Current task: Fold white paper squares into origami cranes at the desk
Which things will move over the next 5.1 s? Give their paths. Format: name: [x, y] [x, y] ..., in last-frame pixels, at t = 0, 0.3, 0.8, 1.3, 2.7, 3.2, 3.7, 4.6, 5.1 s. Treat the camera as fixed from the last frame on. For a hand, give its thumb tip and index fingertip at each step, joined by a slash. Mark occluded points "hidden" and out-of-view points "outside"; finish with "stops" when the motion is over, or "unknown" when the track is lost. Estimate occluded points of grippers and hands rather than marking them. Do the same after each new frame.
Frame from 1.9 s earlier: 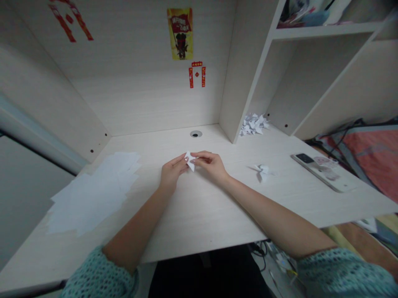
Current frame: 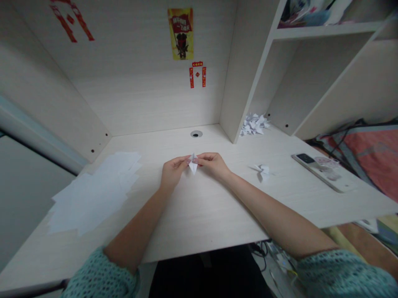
partly folded white paper crane: [193, 164] [192, 162] [193, 163] [194, 168] [187, 169] [190, 167] [187, 165] [187, 157] [187, 157]
left hand: [191, 161]/[191, 157] [189, 160]/[189, 157] [191, 162]/[188, 158] [192, 163]/[191, 161] [177, 153]/[179, 154] [187, 158]/[189, 157] [184, 157]/[186, 157] [187, 157]/[192, 161] [187, 158]/[190, 161]
right hand: [195, 161]/[194, 160] [195, 159]/[194, 157] [196, 160]/[195, 155] [194, 162]/[192, 159] [188, 171]/[189, 174] [190, 166]/[192, 172] [189, 168]/[188, 171] [193, 165]/[189, 156] [192, 165]/[191, 155]

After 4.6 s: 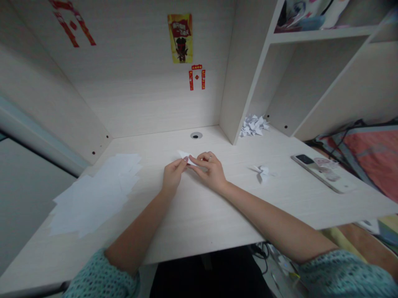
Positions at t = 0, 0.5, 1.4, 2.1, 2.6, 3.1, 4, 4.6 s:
left hand: [187, 159]/[192, 162] [187, 160]/[190, 162] [186, 159]/[190, 159] [186, 159]/[190, 161] [185, 159]/[189, 162] [185, 159]/[188, 162] [190, 161]/[192, 158] [189, 160]/[185, 152]
right hand: [193, 167]/[189, 158] [192, 167]/[191, 156] [199, 165]/[191, 165] [192, 168]/[190, 166] [192, 168]/[189, 168] [193, 169]/[190, 169] [193, 168]/[192, 166] [197, 164]/[195, 162]

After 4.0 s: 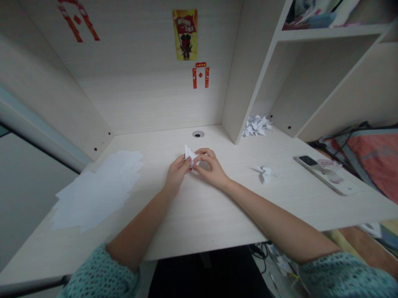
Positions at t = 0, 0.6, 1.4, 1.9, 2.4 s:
left hand: [192, 159]/[194, 156] [192, 158]/[187, 150] [198, 164]/[196, 155] [199, 166]/[196, 153] [197, 163]/[194, 151]
right hand: [195, 166]/[194, 165] [199, 163]/[197, 160] [201, 163]/[194, 156] [200, 164]/[193, 157] [202, 160]/[196, 154]

